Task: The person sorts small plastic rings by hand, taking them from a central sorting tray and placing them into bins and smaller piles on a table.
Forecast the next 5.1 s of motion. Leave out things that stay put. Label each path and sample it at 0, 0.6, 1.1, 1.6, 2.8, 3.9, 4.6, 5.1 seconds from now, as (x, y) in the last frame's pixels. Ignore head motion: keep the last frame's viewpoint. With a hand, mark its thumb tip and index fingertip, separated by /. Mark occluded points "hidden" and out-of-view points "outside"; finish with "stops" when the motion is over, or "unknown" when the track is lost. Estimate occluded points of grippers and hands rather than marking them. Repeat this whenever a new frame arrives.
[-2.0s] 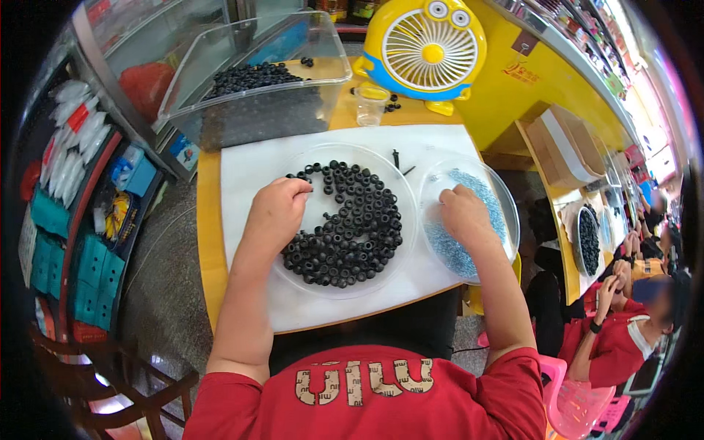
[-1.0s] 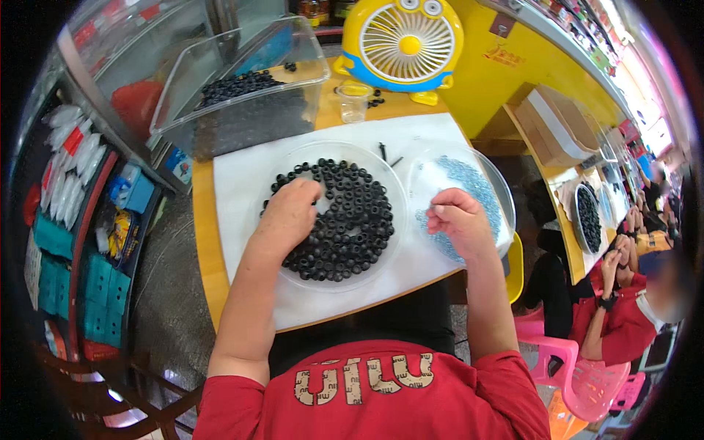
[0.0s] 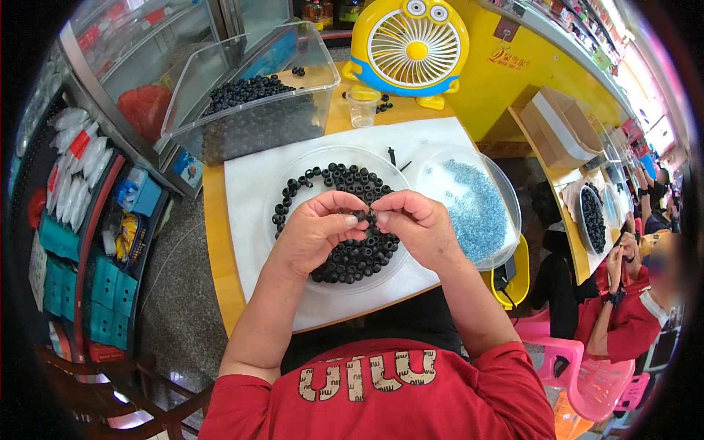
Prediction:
black plastic ring bead: (361, 216) (361, 219) (292, 181) (312, 195) (353, 220) (356, 223) hidden hidden
left hand: (357, 216)/(362, 201) (362, 218)/(364, 194) (289, 184)/(286, 173) (311, 195)/(309, 176) (352, 217)/(348, 194) (352, 216)/(360, 214) (274, 123)/(272, 115) (332, 197)/(337, 190)
right hand: (384, 215)/(378, 206) (378, 224)/(372, 212) (337, 210)/(332, 205) (345, 206)/(341, 198) (365, 219)/(356, 208) (362, 229)/(360, 212) (459, 211)/(456, 202) (473, 200)/(470, 195)

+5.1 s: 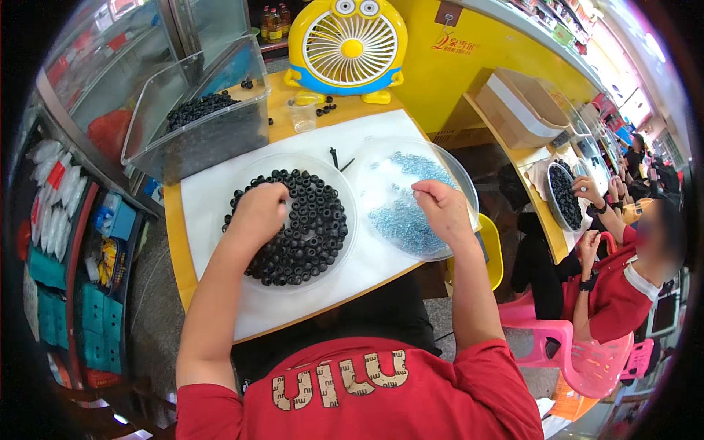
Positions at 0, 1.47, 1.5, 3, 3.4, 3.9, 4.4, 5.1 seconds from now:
black plastic ring bead: hidden (296, 212) (296, 212) (229, 195) (260, 204) (289, 216) (289, 216) (298, 219)
left hand: (280, 203)/(285, 196) (290, 212)/(293, 201) (290, 212)/(293, 201) (223, 196)/(225, 183) (258, 206)/(257, 186) (289, 216)/(285, 194) (287, 212)/(284, 194) (295, 216)/(303, 212)
right hand: (421, 191)/(419, 186) (316, 213)/(309, 203) (315, 213)/(308, 204) (276, 218)/(280, 215) (294, 206)/(293, 200) (302, 210)/(297, 205) (303, 217)/(294, 205) (304, 223)/(297, 202)

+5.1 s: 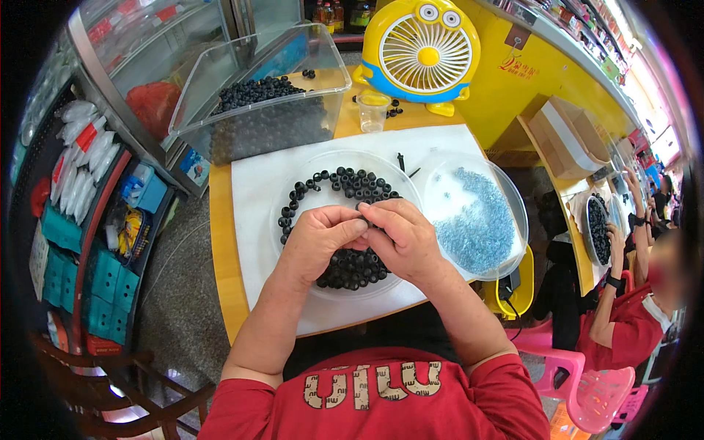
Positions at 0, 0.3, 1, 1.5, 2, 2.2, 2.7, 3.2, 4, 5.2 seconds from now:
black plastic ring bead: (366, 221) (365, 222) (365, 227) (243, 86) hidden hidden hidden hidden hidden hidden
black plastic ring bead: hidden hidden hidden hidden hidden hidden hidden hidden (327, 181) (348, 216)
left hand: (364, 218)/(370, 214) (364, 216)/(370, 215) (364, 225)/(371, 225) (253, 102)/(246, 92) (337, 217)/(336, 203) (327, 202)/(328, 187) (329, 235)/(330, 227) (322, 221)/(322, 215) (321, 189)/(325, 180) (346, 206)/(339, 184)
right hand: (372, 226)/(370, 204) (369, 225)/(368, 205) (375, 235)/(372, 220) (459, 212)/(458, 198) (475, 206)/(471, 200) (472, 188)/(469, 180) (488, 204)/(480, 198) (444, 146)/(441, 143) (427, 169)/(425, 163) (355, 218)/(351, 201)

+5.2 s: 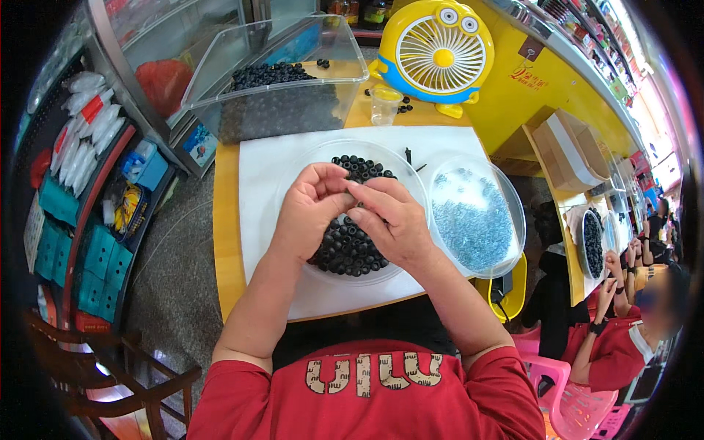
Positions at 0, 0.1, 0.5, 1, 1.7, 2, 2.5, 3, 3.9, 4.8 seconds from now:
black plastic ring bead: (356, 202) (337, 178) (315, 170) (348, 194) (360, 207) (360, 209) (365, 214) (371, 218) hidden hidden
left hand: (355, 193)/(350, 171) (338, 181)/(337, 163) (314, 170)/(317, 157) (345, 193)/(348, 181) (360, 207)/(359, 185) (363, 210)/(363, 188) (364, 213)/(363, 193) (367, 215)/(363, 195) (370, 213)/(358, 191) (375, 215)/(378, 215)
right hand: (363, 205)/(362, 188) (365, 200)/(359, 185) (351, 198)/(345, 195) (375, 198)/(374, 190) (373, 198)/(372, 191) (378, 199)/(377, 192) (375, 212)/(372, 202) (378, 225)/(374, 204) (374, 222)/(371, 204) (378, 222)/(377, 205)

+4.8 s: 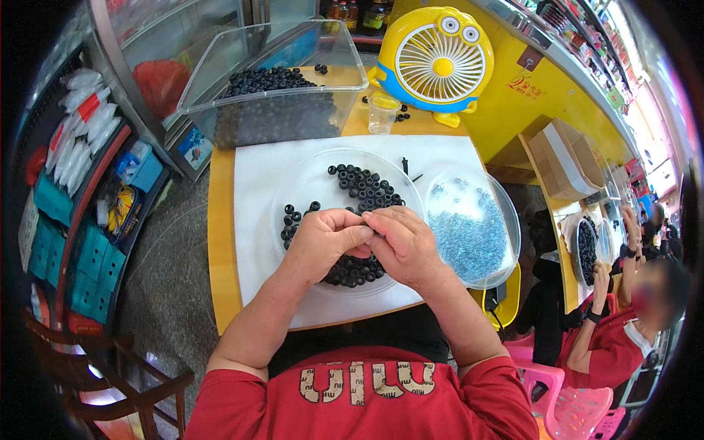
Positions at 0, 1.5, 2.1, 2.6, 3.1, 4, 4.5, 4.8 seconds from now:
black plastic ring bead: hidden hidden hidden (348, 193) (360, 204) (369, 210) (335, 186) (358, 205)
left hand: (371, 226)/(373, 225) (367, 226)/(366, 215) (311, 200)/(313, 191) (348, 198)/(345, 192) (357, 202)/(360, 191) (368, 205)/(370, 198) (333, 184)/(336, 174) (357, 204)/(360, 193)
right hand: (373, 233)/(373, 216) (392, 217)/(379, 204) (489, 215)/(481, 208) (451, 231)/(445, 214) (418, 226)/(416, 214) (385, 215)/(385, 211) (425, 233)/(424, 222) (441, 224)/(439, 217)

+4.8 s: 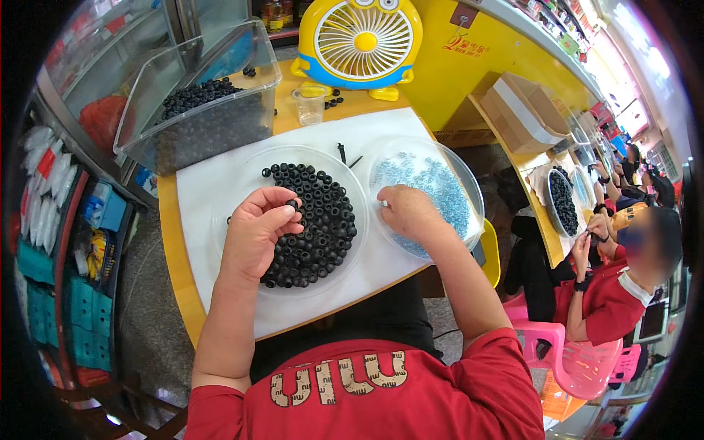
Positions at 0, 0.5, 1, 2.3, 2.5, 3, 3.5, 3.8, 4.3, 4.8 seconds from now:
black plastic ring bead: (292, 205) (291, 210) (295, 212) (301, 212) (304, 214) (313, 222) (245, 196) (235, 193) stops
left hand: (289, 205)/(291, 192) (292, 209)/(295, 199) (295, 211)/(295, 200) (299, 213)/(300, 200) (302, 214)/(303, 201) (312, 226)/(311, 199) (244, 195)/(243, 186) (235, 194)/(234, 185) stops
right hand: (391, 204)/(389, 197) (413, 206)/(398, 202) (389, 180)/(383, 177) (405, 184)/(396, 177) (372, 200)/(362, 194) (326, 216)/(319, 212) (321, 220)/(315, 219) (308, 246)/(298, 238) (283, 267)/(266, 258) (299, 226)/(289, 223)

